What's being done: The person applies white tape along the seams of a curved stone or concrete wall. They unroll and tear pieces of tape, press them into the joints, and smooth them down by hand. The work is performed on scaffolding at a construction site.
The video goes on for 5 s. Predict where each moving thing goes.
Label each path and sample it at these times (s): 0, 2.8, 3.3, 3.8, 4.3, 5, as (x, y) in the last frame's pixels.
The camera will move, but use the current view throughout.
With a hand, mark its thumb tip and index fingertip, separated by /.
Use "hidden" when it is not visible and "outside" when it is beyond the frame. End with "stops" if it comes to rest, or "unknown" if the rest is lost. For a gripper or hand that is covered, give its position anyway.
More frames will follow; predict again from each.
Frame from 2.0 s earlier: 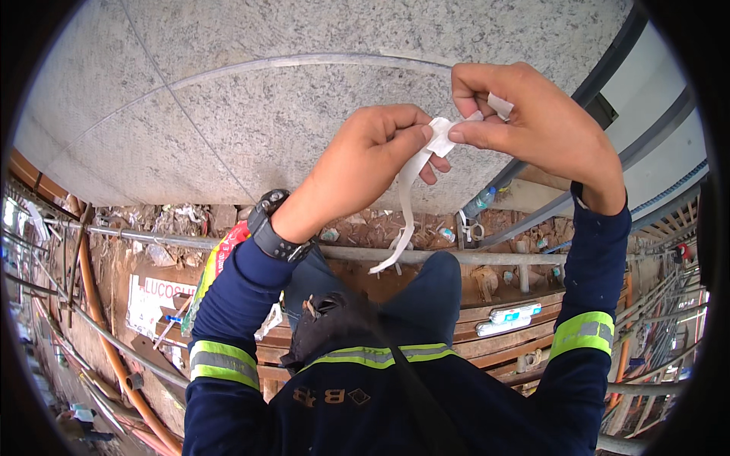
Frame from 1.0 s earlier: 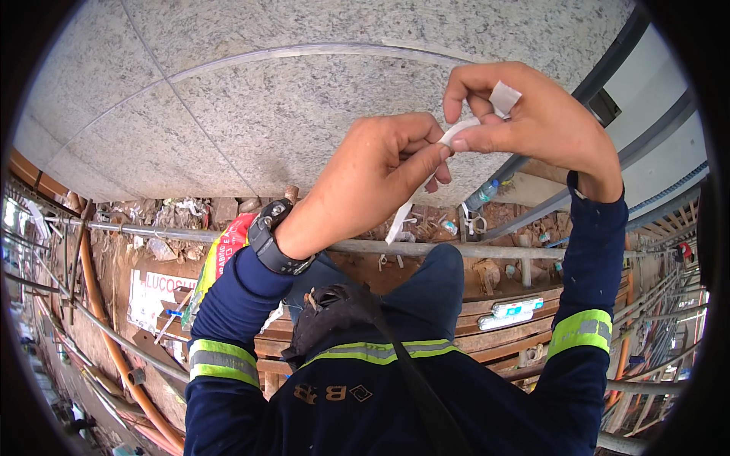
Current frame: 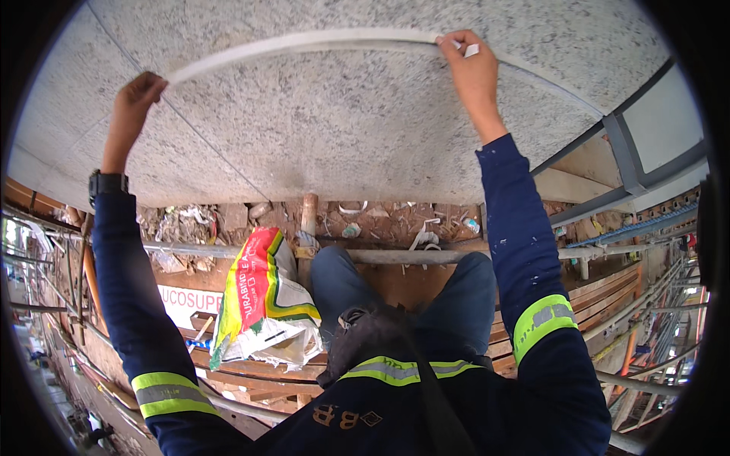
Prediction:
long white tape strip: (302, 40) (310, 43) (306, 34) (305, 33) (283, 34) (280, 30)
small white tape scrap: (471, 50) (480, 46) (496, 59) (508, 60) (502, 50) (500, 51)
right hand: (440, 40)/(445, 43) (441, 38)/(462, 46) (460, 46)/(484, 65) (464, 45)/(490, 60) (466, 39)/(492, 57) (465, 38)/(487, 51)

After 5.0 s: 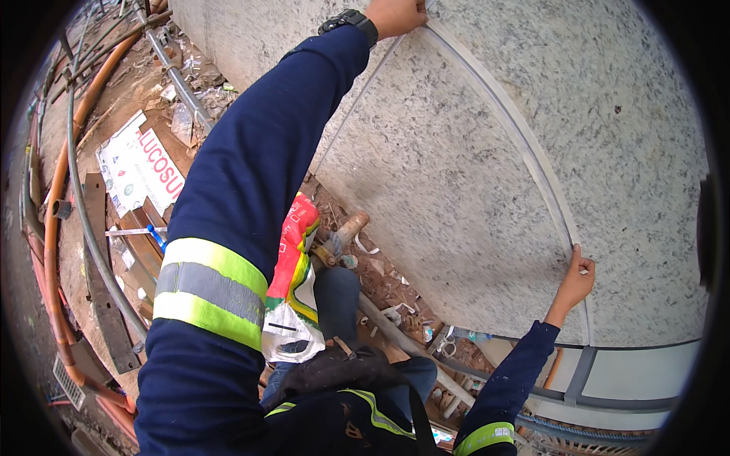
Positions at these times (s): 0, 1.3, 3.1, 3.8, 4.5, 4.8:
long white tape strip: (520, 121) (472, 62) (498, 91) (498, 102) (498, 103) (506, 124)
small white tape scrap: (584, 271) (455, 89) hidden hidden hidden hidden
left hand: (420, 14)/(414, 13) (410, 23)/(408, 10) (417, 51)/(427, 22) (422, 50)/(425, 21) (427, 33)/(423, 19) (430, 21)/(420, 15)
right hand: (578, 246)/(577, 262) (464, 90)/(455, 43) (437, 19)/(433, 11) stops

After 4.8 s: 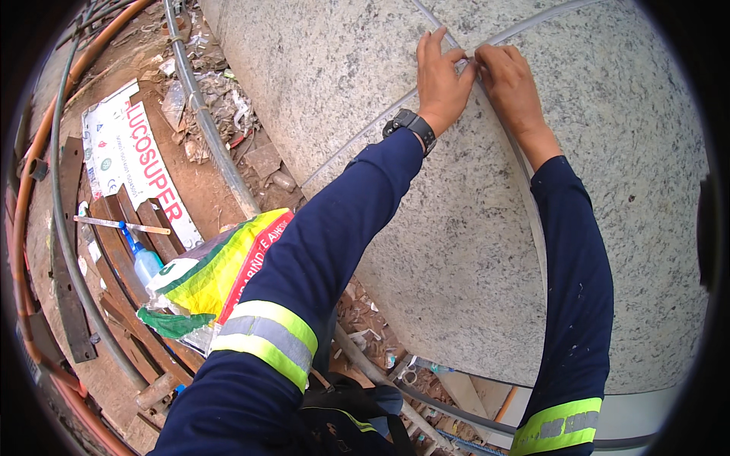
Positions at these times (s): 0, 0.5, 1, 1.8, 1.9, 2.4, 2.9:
long white tape strip: (532, 196) (531, 198) (532, 203) (544, 205) stops
left hand: (476, 65)/(466, 54) (469, 61)/(461, 53) (461, 54)/(452, 51) (447, 83)/(466, 42) (446, 82)/(466, 42) (460, 80)/(463, 40) (486, 108)/(476, 59)
right hand: (484, 67)/(481, 55) (485, 69)/(479, 59) (485, 69)/(476, 58) (493, 79)/(481, 63) (494, 86)/(483, 69) (500, 99)/(488, 75) (501, 153)/(495, 129)

